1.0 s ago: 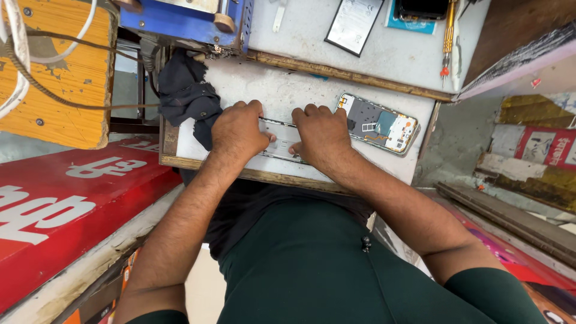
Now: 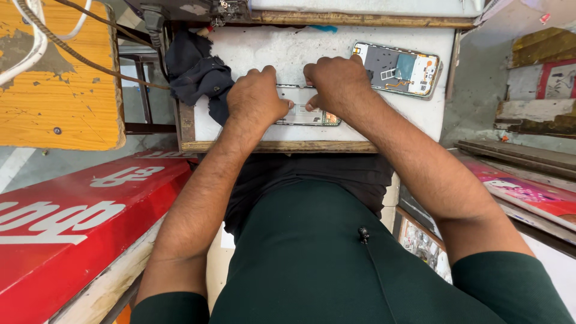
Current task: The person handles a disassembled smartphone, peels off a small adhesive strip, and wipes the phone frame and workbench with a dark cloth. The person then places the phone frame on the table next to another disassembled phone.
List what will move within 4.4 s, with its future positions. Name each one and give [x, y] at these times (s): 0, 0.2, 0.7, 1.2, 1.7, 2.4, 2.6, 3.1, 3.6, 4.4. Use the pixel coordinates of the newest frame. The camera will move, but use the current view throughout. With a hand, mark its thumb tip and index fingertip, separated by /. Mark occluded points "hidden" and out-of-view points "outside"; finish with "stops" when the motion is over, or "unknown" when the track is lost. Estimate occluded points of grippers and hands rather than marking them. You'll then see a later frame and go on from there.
left hand: [292, 107]/[269, 81] [292, 106]/[269, 84] [291, 109]/[272, 88] [291, 112]/[270, 92] [291, 109]/[273, 89] [281, 97]/[272, 96] [280, 100]/[271, 98] [283, 98]/[271, 101] [275, 86]/[262, 65] [269, 128]/[264, 104]
right hand: [309, 113]/[315, 85] [309, 111]/[316, 83] [311, 115]/[320, 88] [310, 115]/[318, 88] [292, 157]/[296, 123] [281, 72]/[269, 69] [281, 76]/[270, 73] [283, 79]/[270, 76] [293, 59]/[279, 58] [329, 123]/[326, 106]

